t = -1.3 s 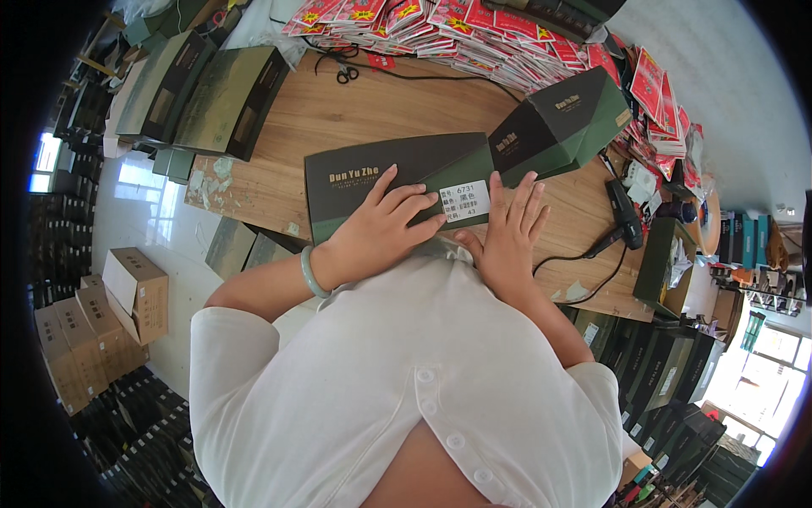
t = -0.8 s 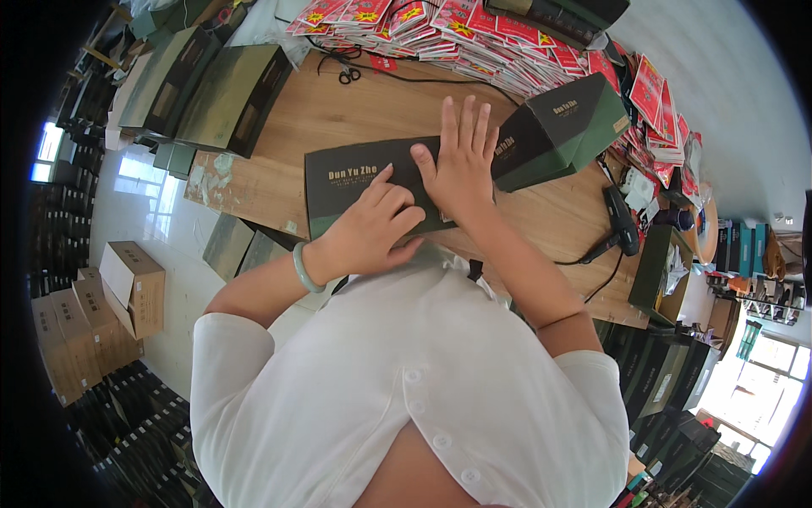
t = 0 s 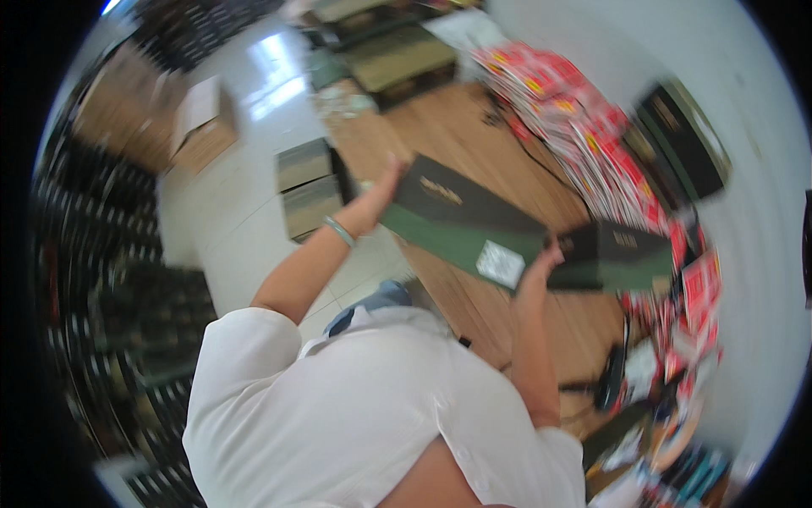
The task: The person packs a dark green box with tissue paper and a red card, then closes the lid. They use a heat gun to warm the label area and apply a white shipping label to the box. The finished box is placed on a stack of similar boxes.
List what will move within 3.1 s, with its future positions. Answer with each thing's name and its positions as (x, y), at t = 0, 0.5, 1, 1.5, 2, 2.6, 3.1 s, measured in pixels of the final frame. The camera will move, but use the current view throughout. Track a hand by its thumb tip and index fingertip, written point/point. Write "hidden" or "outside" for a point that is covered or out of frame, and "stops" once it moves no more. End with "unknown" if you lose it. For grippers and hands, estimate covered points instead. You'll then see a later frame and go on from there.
dark green shoe box with white label: (464, 222) (434, 286) (252, 303) (214, 386) (201, 431) (192, 468) (158, 456)
left hand: (394, 159)/(412, 169) (384, 263)/(408, 271) (233, 314)/(252, 302) (226, 421)/(233, 400) (227, 463)/(229, 442) (222, 495)/(221, 480) (183, 487)/(185, 476)
right hand: (560, 252)/(551, 233) (451, 280)/(440, 274) (237, 279)/(257, 282) (183, 362)/(203, 358) (178, 418)/(187, 406) (172, 460)/(176, 446) (143, 445)/(146, 434)

